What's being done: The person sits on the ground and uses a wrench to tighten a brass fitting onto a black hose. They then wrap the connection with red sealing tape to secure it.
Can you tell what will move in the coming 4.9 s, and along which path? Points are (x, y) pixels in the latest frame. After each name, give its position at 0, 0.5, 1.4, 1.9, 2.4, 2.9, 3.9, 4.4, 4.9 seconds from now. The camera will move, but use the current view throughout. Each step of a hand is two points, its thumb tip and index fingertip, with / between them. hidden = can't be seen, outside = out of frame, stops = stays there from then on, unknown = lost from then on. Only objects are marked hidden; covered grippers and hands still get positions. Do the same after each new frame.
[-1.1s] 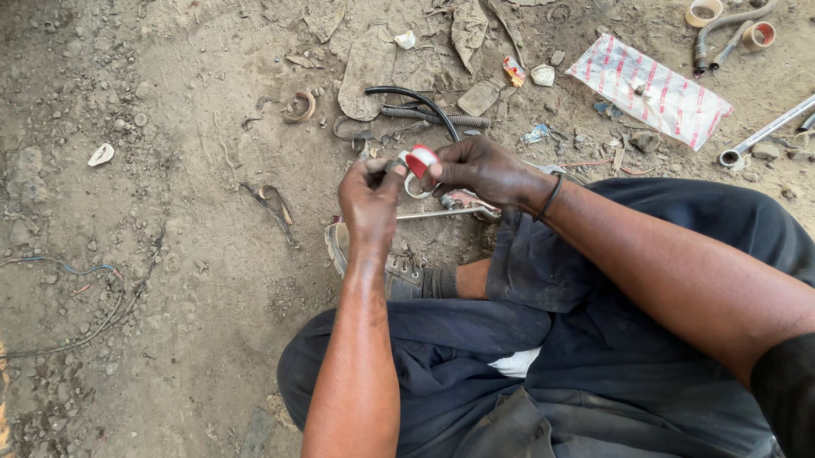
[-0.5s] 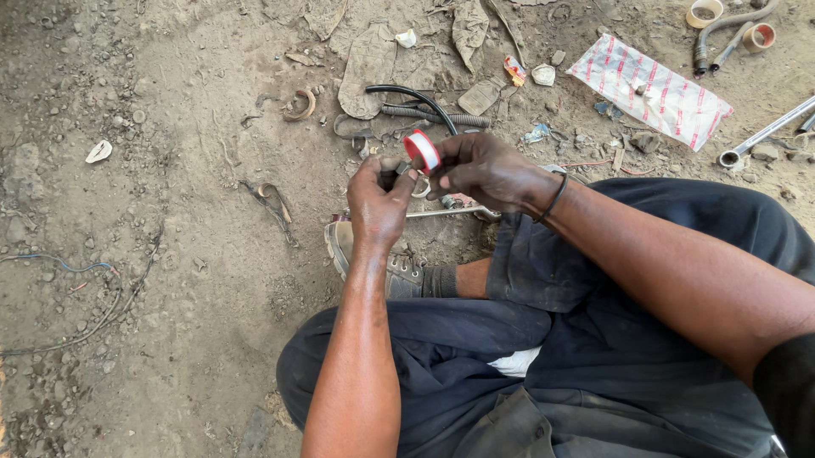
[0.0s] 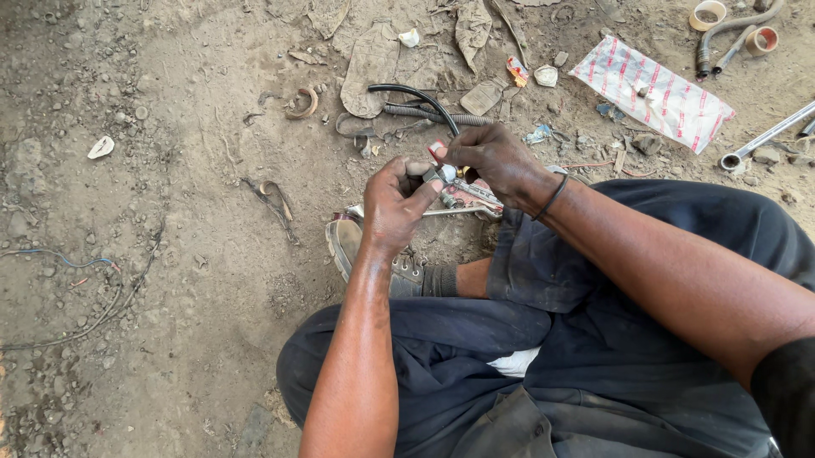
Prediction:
red spool of white sealing tape: (438, 153) (442, 173) (435, 155) (443, 185) (426, 149) (461, 183) (431, 153) (449, 191) hidden
short grey hose with metal fitting: (433, 177) (399, 168) (431, 180) (392, 193) (421, 183) (435, 176) (432, 181) (411, 209) (415, 171)
left hand: (439, 183)/(433, 170) (402, 167)/(396, 159) (434, 184)/(429, 173) (395, 164)/(388, 156) (430, 186)/(426, 181) (438, 182)/(434, 173) (436, 188)/(431, 174) (411, 174)/(421, 156) (425, 169)/(422, 151)
right hand: (437, 153)/(444, 164) (431, 157)/(433, 180) (437, 154)/(441, 170) (433, 172)/(432, 185) (436, 165)/(434, 169) (447, 159)/(443, 169) (441, 161)/(444, 163) (435, 172)/(432, 167) (436, 169)/(435, 179)

